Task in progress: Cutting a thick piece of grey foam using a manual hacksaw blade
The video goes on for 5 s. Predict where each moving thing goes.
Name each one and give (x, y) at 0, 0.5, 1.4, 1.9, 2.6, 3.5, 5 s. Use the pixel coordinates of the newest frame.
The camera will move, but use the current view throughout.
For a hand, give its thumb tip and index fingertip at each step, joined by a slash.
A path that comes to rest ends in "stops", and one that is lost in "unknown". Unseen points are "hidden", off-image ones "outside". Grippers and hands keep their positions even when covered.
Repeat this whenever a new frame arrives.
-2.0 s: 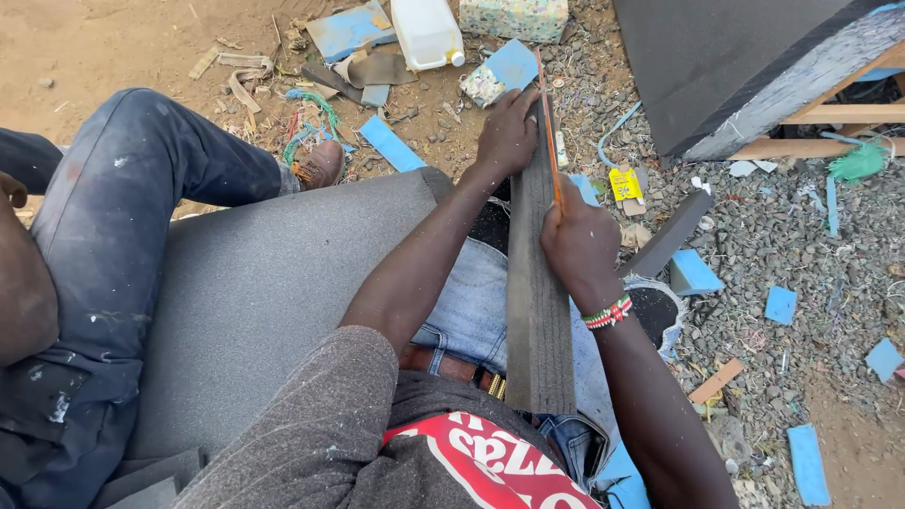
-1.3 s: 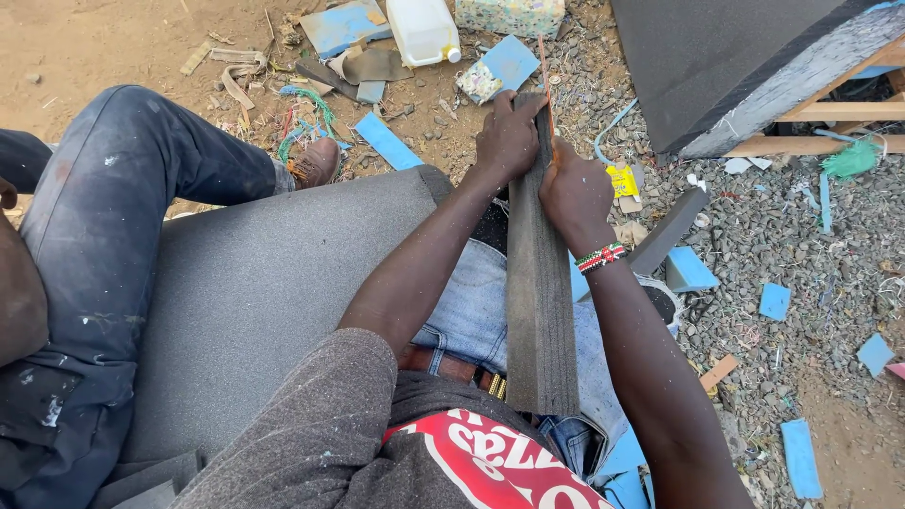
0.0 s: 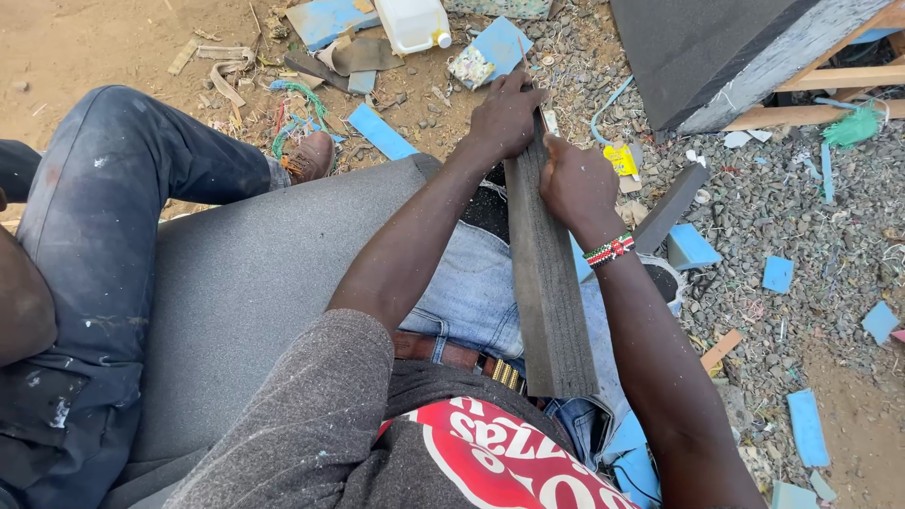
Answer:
long dark grey foam block: (542, 247) (540, 245) (542, 250) (541, 242) (530, 214) (529, 217) (516, 182)
orange hacksaw blade: (542, 116) (545, 131) (545, 122) (546, 147) (520, 100) (543, 154) (541, 168)
left hand: (532, 109)/(550, 93) (523, 103)/(539, 68) (531, 115)/(543, 90) (532, 96)/(532, 72) (512, 98)/(522, 90) (516, 107)/(523, 87) (534, 106)/(529, 112)
right hand: (554, 166)/(548, 138) (561, 203)/(558, 174) (558, 184)/(551, 156) (560, 212)/(557, 184) (550, 148)/(537, 129) (566, 222)/(558, 201) (560, 230)/(553, 201)

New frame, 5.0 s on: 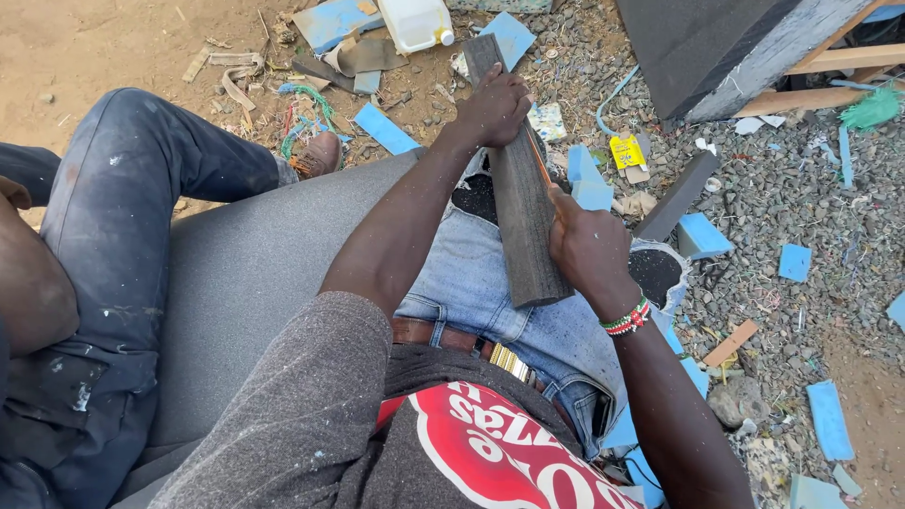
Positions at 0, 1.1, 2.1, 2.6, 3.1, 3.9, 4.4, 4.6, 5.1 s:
long dark grey foam block: (518, 173) (500, 158) (503, 169) (505, 170) (490, 121) (494, 147) (491, 145) (491, 139) (489, 136)
orange hacksaw blade: (539, 156) (534, 157) (527, 153) (534, 171) (534, 153) (529, 158) (527, 153) (519, 134) (520, 138)
left hand: (533, 96)/(529, 103) (534, 116)/(520, 87) (512, 109)/(500, 79) (513, 108)/(498, 79) (530, 130)/(522, 105) (505, 112)/(498, 105) (505, 107)/(506, 94) (507, 113)/(504, 108) (509, 105)/(501, 89)
right hand: (559, 217)/(553, 188) (548, 200)/(545, 176) (554, 214)/(545, 187) (562, 247)/(555, 213) (554, 203)/(544, 175) (545, 210)/(535, 180) (544, 192)/(535, 169) (537, 177)/(529, 158) (539, 190)/(531, 162)

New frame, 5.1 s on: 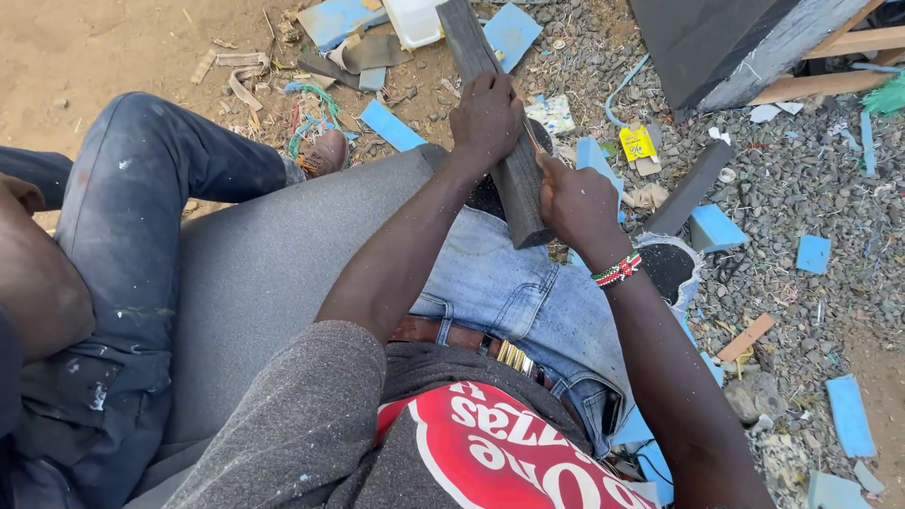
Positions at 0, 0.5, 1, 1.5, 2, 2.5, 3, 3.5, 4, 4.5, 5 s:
long dark grey foam block: (498, 130) (501, 127) (506, 133) (505, 137) (503, 133) (510, 144) (511, 150) (506, 138) (505, 133) (404, 9) (464, 245)
orange hacksaw blade: (529, 131) (534, 149) (543, 169) (552, 198) (536, 168) (547, 182) (553, 211) (572, 254) (650, 331) (794, 134) (809, 133)
left hand: (518, 98)/(509, 82) (518, 98)/(513, 89) (524, 101)/(514, 88) (520, 98)/(510, 84) (538, 121)/(514, 81) (538, 117)/(505, 80) (533, 113)/(501, 78) (522, 97)/(493, 79) (525, 106)/(462, 82) (397, 84)/(382, 31) (458, 278)/(432, 236)
right hand: (549, 184)/(540, 156) (558, 202)/(549, 176) (563, 229)/(556, 199) (573, 275)/(569, 235) (557, 225)/(548, 200) (575, 236)/(562, 208) (582, 289)/(570, 258) (597, 359)/(592, 314) (733, 445)/(696, 378) (825, 339)/(831, 292) unknown

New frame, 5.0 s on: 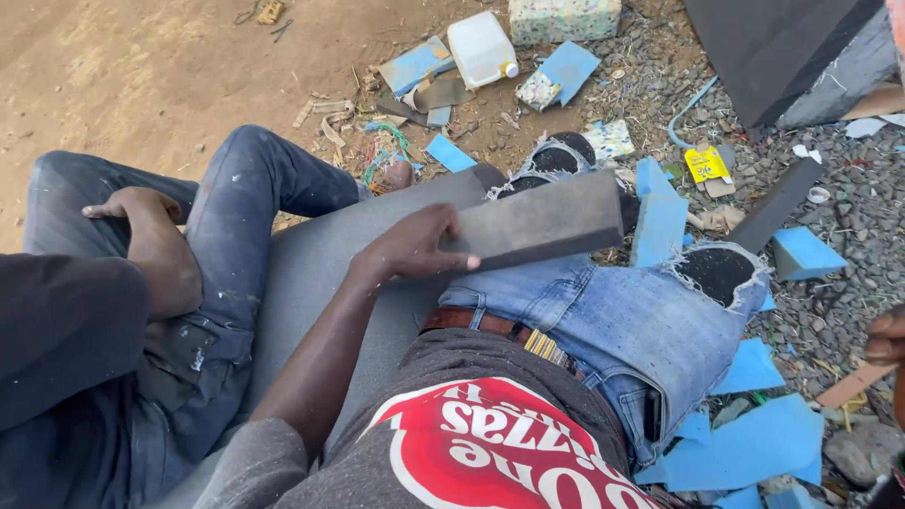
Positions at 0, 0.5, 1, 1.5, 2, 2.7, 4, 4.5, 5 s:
long dark grey foam block: (488, 238) (455, 226) (385, 177) (377, 177) (386, 171) (349, 146) (344, 168) (311, 176) (381, 152)
orange hacksaw blade: (830, 116) (837, 109) (491, 148) (403, 144) (381, 123) (401, 182) (341, 141) (383, 201) (469, 171)
left hand: (480, 265)/(461, 231) (606, 226)/(603, 145) (426, 194)/(361, 113) (405, 205)/(353, 134) (408, 194)/(370, 125) (319, 122)/(281, 82) (328, 165)/(301, 132) (269, 142)/(247, 134) (414, 71)/(362, 85)

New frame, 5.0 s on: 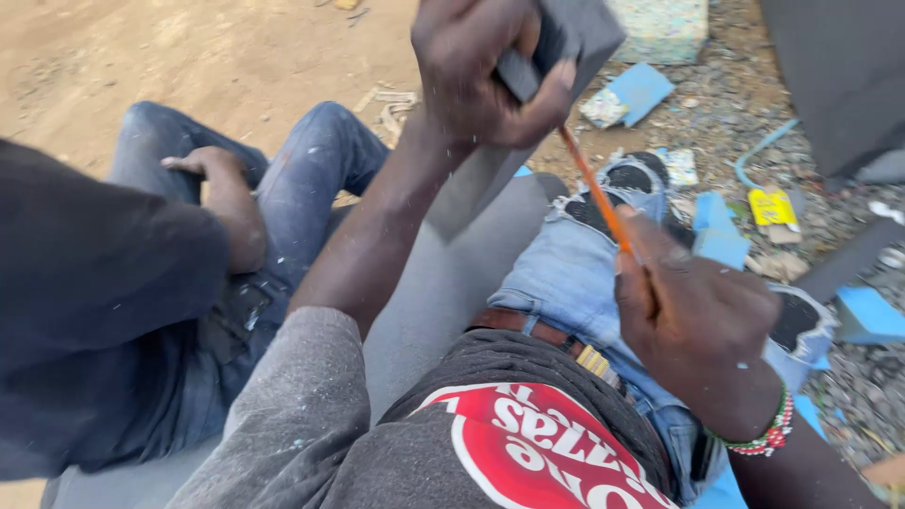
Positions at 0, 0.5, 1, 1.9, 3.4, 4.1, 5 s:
long dark grey foam block: (512, 134) (749, 74) (820, 52) (713, 31) (735, 25) (689, 18) (742, 15)
orange hacksaw blade: (583, 167) (829, 130) (809, 53) (741, 70) (718, 1) (711, 89) outside
left hand: (568, 59)/(509, 67) outside (838, 41)/(846, 1) (657, 6)/outside (648, 46)/outside (596, 15)/outside (706, 65)/outside
right hand: (628, 253)/(636, 212) (854, 263)/(889, 214) (819, 176)/(826, 132) (791, 242)/(797, 203) (763, 131)/(759, 87) (786, 293)/(788, 253) (762, 120)/(753, 73)

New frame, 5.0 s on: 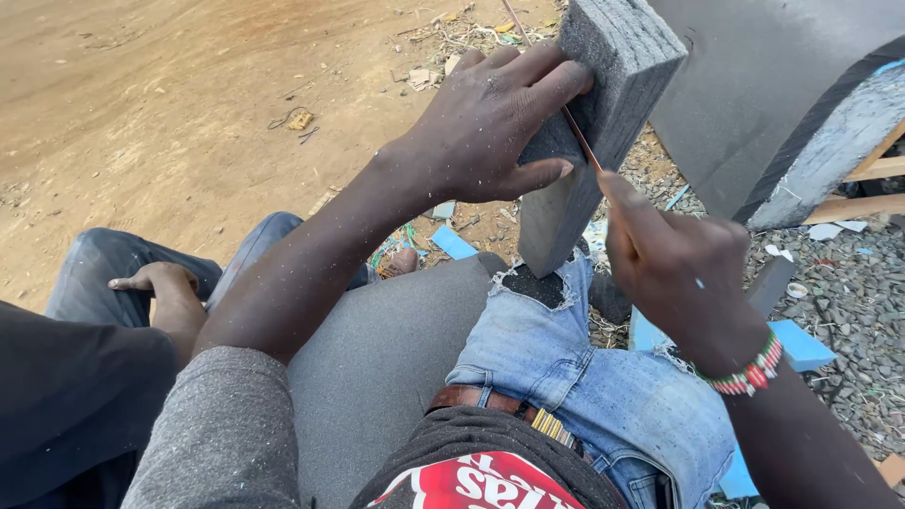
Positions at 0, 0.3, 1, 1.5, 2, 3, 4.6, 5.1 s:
long dark grey foam block: (584, 141) (577, 145) (551, 143) (518, 142) (550, 139) (531, 144) (542, 139) (537, 148)
orange hacksaw blade: (570, 120) (569, 128) (580, 190) (581, 230) (589, 195) (551, 181) (696, 183) hidden
left hand: (571, 175)/(579, 90) (556, 177)/(583, 90) (507, 151)/(543, 60) (503, 143)/(470, 121) (511, 168)/(529, 102) (482, 176)/(516, 93) (532, 192)/(546, 47) (537, 127)/(522, 80)
right hand: (624, 208)/(606, 177) (617, 216)/(602, 179) (671, 343)/(652, 308) (672, 367)/(668, 327) (671, 330)/(667, 295) (635, 290)/(611, 255) (829, 395)/(830, 347) unknown

